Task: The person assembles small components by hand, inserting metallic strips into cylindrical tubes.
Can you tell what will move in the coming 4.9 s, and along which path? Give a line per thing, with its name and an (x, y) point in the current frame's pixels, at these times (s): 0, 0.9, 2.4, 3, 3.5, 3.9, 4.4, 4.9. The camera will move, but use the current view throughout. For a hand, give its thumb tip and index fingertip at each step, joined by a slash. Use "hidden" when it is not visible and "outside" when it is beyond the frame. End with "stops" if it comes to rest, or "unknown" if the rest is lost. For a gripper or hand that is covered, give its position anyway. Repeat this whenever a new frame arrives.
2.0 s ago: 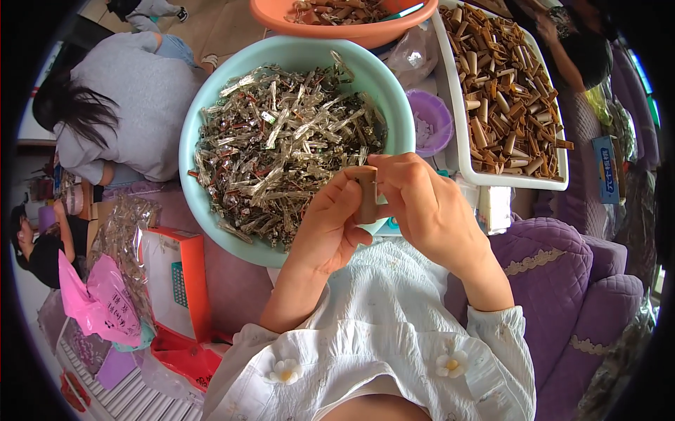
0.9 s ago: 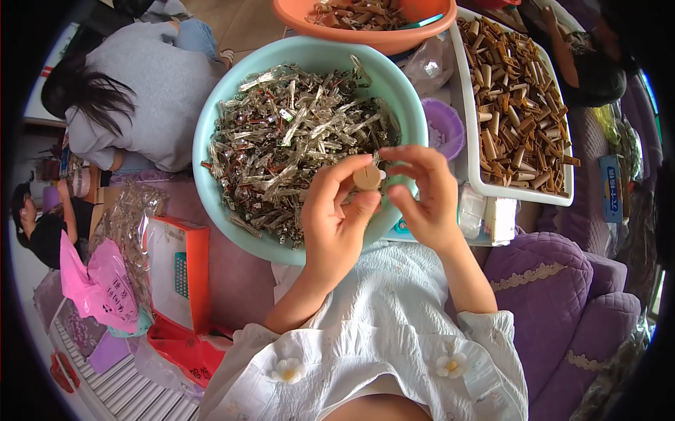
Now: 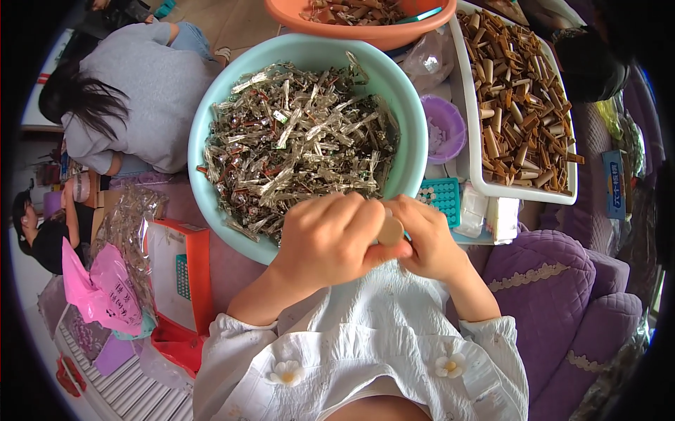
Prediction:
brown cork-shaped tube: (390, 229) (372, 14) hidden hidden hidden hidden hidden hidden
silver wire bundle with circuit board: hidden hidden (314, 39) (262, 101) (290, 190) (238, 138) (365, 216) (363, 223)
brown plastic half-tube shell: hidden hidden (575, 154) (532, 153) (478, 152) (471, 157) (379, 183) (378, 193)
left hand: (412, 247)/(357, 225) (317, 198)/(307, 196) (290, 46)/(277, 33) (238, 117)/(232, 100) (251, 164)/(242, 138) (232, 152)/(219, 131) (363, 205)/(350, 184) (367, 211)/(345, 182)
right hand: (381, 237)/(381, 212) (383, 13)/(379, 5) (567, 156)/(588, 144) (524, 160)/(535, 136) (476, 163)/(486, 127) (469, 167)/(473, 138) (385, 196)/(386, 172) (379, 208)/(378, 182)

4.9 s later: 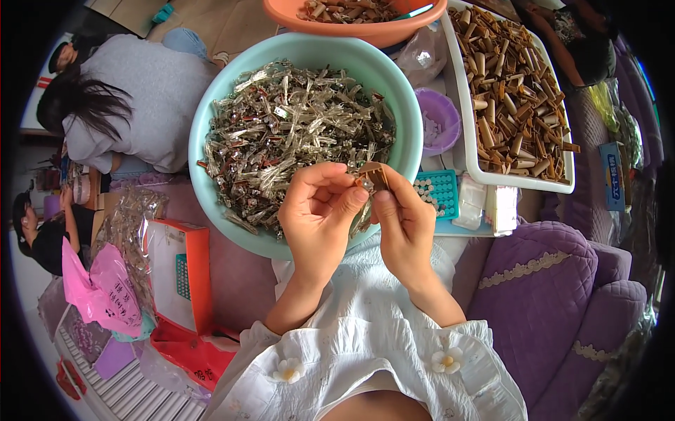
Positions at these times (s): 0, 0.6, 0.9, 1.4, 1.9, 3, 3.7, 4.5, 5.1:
silver wire bundle with circuit board: (361, 205) (362, 215) (373, 224) (352, 199) (364, 197) (373, 179) hidden hidden hidden
brown plastic half-tube shell: (374, 178) (356, 189) (362, 191) (348, 193) (359, 192) (368, 194) (395, 210) (387, 214) (381, 212)
small button battery: hidden hidden hidden hidden hidden (450, 202) (403, 208) (387, 207) (380, 205)
left hand: (364, 194)/(342, 166) (361, 197)/(367, 171) (362, 200)/(371, 176) (343, 195)/(346, 175) (361, 194)/(364, 175) (367, 197)/(360, 164) (395, 216)/(395, 186) (389, 212)/(397, 192) (381, 207)/(391, 192)
right hand: (377, 193)/(375, 167) (364, 201)/(357, 186) (363, 201)/(351, 198) (374, 201)/(373, 177) (388, 204)/(385, 177) (452, 206)/(451, 192) (412, 211)/(421, 201) (425, 210)/(431, 200) (443, 218)/(446, 208)

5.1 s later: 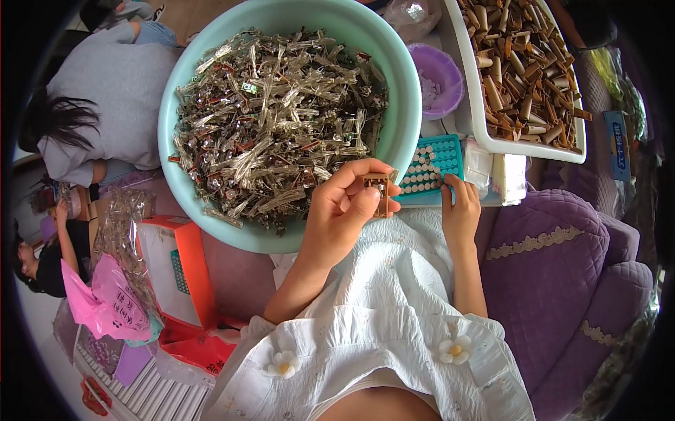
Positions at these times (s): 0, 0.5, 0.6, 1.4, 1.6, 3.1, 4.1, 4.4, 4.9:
brown plastic half-tube shell: (377, 194) (391, 189) (391, 186) (369, 182) (374, 181) (390, 186) (390, 179) (401, 182) (395, 176)
small button battery: (441, 182) (406, 186) (396, 187) (368, 173) (373, 173) hidden hidden hidden hidden
small button battery: hidden hidden hidden (434, 166) (434, 161) (391, 181) hidden hidden hidden
left hand: (377, 189)/(387, 169) (391, 196)/(394, 164) (391, 195)/(393, 163) (368, 178)/(374, 154) (374, 179)/(377, 150) (392, 192)/(398, 163) (392, 176)/(396, 147) (401, 179)/(404, 152) (395, 174)/(400, 149)
right hand: (447, 187)/(449, 177) (411, 192)/(429, 188) (404, 189)/(421, 184) (442, 171)/(443, 157) (440, 168)/(443, 155) (411, 188)/(407, 174) (492, 73)/(488, 58) (490, 65)/(488, 57) (487, 70)/(488, 62)

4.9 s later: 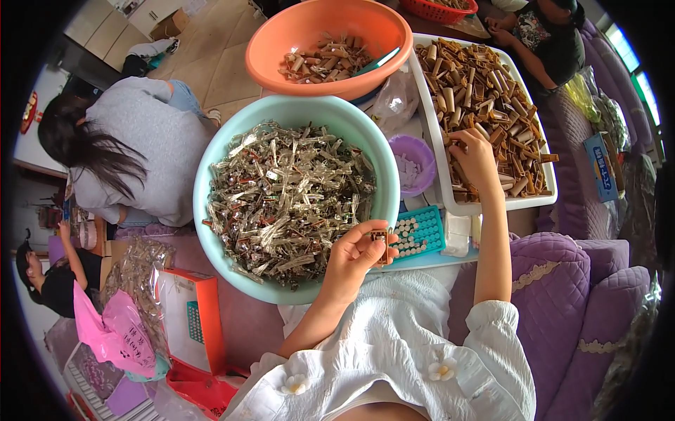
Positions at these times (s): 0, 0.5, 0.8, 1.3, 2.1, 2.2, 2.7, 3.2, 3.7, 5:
silver wire bundle with circuit board: hidden hidden hidden hidden (351, 223) (353, 230) (362, 212) (377, 226) hidden hidden
brown plastic half-tube shell: (380, 244) (374, 239) (374, 236) (369, 239) (358, 237) (356, 239) (354, 240) (359, 246) (356, 249) (306, 243)
brown plastic half-tube cover: hidden (484, 145) (493, 151) (493, 154) (390, 233) (378, 235) (359, 246) (356, 251) (353, 254) (303, 246)
left hand: (379, 242)/(383, 224) (362, 236)/(370, 214) (361, 234)/(367, 211) (357, 234)/(363, 213) (352, 249)/(342, 214) (356, 250)/(346, 217) (368, 250)/(363, 222) (343, 255)/(365, 232) (332, 255)/(361, 236) (298, 222)/(311, 254)
right hand: (456, 146)/(456, 139) (487, 133)/(485, 135) (501, 147)/(496, 147) (496, 151)/(493, 143) (393, 245)/(389, 214) (382, 251)/(384, 220) (363, 257)/(373, 236) (366, 274)/(379, 249) (353, 276)/(367, 252) (396, 166)/(396, 165)

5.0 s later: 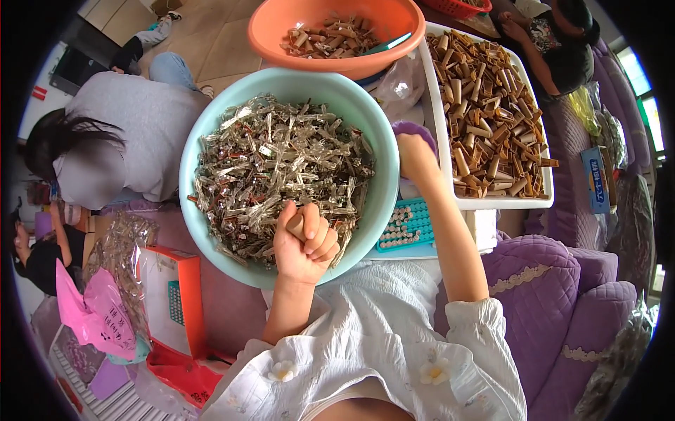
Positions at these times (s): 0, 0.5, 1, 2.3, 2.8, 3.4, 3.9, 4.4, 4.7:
silver wire bundle with circuit board: hidden hidden hidden (355, 261) (366, 270) hidden hidden (357, 157) hidden
brown plastic half-tube shell: (298, 224) (302, 227) (344, 221) (349, 217) (365, 220) (361, 222) (354, 241) (380, 211) (362, 44)
brown plastic half-tube cover: (295, 227) (300, 230) (343, 223) (349, 218) (365, 221) (361, 223) (354, 242) (381, 213) (362, 45)
small white plastic tab: hidden (414, 135) (411, 149) (363, 200) (369, 198) hidden hidden hidden hidden
left hand: (291, 201)/(303, 236) (285, 201)/(310, 233) (330, 225)/(343, 198) (329, 208)/(354, 200) (342, 206)/(375, 198) (346, 208)/(362, 189) (357, 257)/(355, 248) (373, 285)/(312, 244) (318, 219)/(312, 194)
right hand: (396, 152)/(395, 151) (420, 134)/(417, 129) (424, 143)/(420, 138) (372, 190)/(373, 188) (374, 192)/(376, 191) (371, 210)/(372, 205) (379, 218)/(353, 224) (403, 195)/(370, 187) (369, 31)/(361, 37)

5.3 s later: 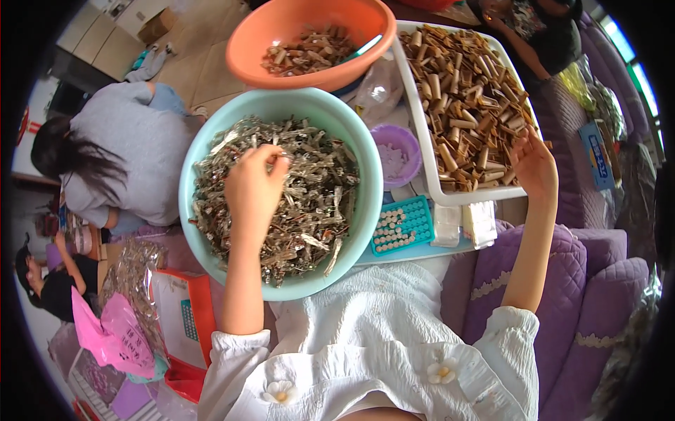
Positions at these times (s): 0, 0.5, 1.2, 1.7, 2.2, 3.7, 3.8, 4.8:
silver wire bundle with circuit board: (285, 158) (260, 175) (301, 235) (317, 240) (346, 242) (336, 223) stops
brown plastic half-tube shell: hidden hidden hidden (478, 160) (349, 205) (331, 218) (332, 218) (337, 219)
left hand: (282, 161)/(277, 153) (216, 189)/(217, 173) (285, 219)/(279, 204) (298, 226)/(291, 214) (335, 214)/(326, 203) (331, 224)/(330, 200) (331, 224)/(331, 201) (343, 230)/(342, 202)
right hand: (532, 135)/(525, 124) (477, 144)/(480, 135) (470, 159)/(470, 150) (488, 164)/(486, 156) (365, 222)/(366, 207) (358, 231)/(359, 221) (357, 230)/(358, 221) (421, 230)/(417, 211)

